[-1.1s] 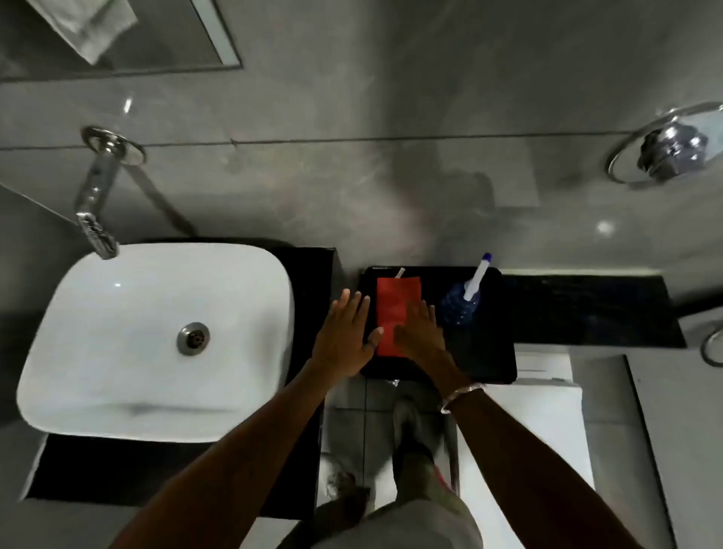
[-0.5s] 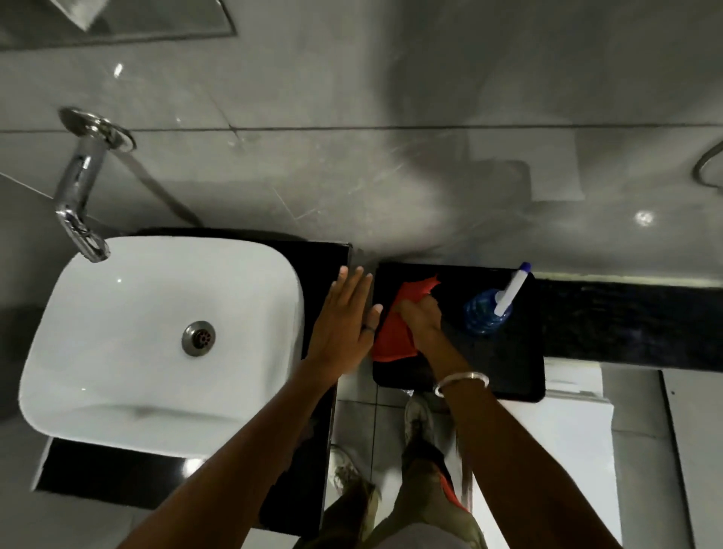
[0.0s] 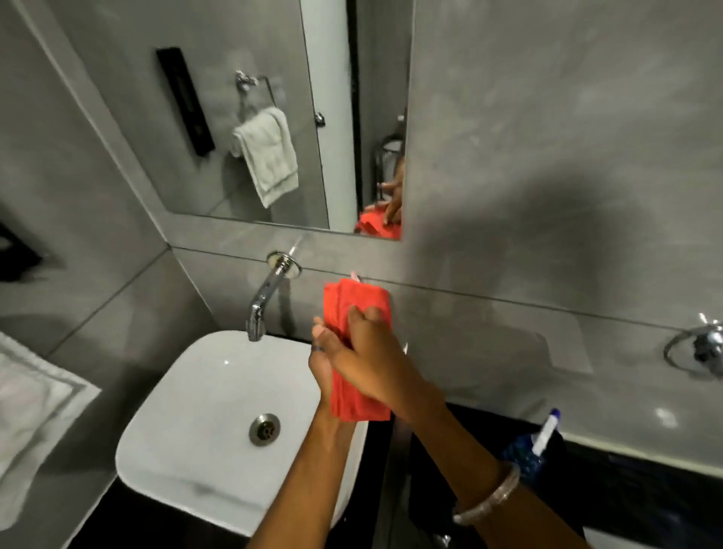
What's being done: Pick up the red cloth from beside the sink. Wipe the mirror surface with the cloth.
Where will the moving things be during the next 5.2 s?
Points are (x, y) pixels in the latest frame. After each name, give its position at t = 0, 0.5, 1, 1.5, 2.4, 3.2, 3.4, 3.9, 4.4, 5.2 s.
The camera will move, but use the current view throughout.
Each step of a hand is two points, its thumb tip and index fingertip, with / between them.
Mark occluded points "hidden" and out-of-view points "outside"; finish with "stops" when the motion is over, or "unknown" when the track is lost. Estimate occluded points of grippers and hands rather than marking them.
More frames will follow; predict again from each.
red folded cloth: (358, 349) (253, 142) outside outside outside outside outside (379, 132) (381, 201) outside
right hand: (319, 329)/(339, 337) (378, 58)/outside outside outside outside outside outside (449, 61)/outside (442, 97)/(459, 21) unknown

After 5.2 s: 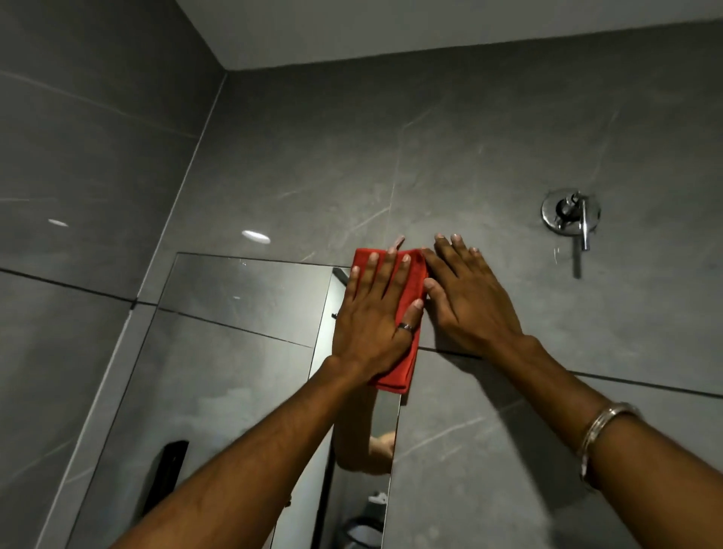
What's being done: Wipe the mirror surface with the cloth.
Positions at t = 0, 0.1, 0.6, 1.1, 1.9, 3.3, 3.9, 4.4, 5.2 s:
red folded cloth: (384, 319) (381, 317) (307, 306) (236, 299) (189, 297) outside outside (222, 472) (383, 379)
left hand: (417, 304)/(400, 258) (409, 304)/(396, 256) (328, 290)/(317, 247) (251, 281)/(237, 242) (203, 278)/(192, 242) outside outside (243, 445)/(224, 402) (419, 370)/(391, 321)
right hand: (429, 280)/(428, 242) (424, 273)/(421, 238) (335, 256)/(322, 231) (288, 244)/(277, 214) (251, 235)/(244, 207) outside/(200, 527) outside (312, 497)/(319, 431) (432, 360)/(454, 313)

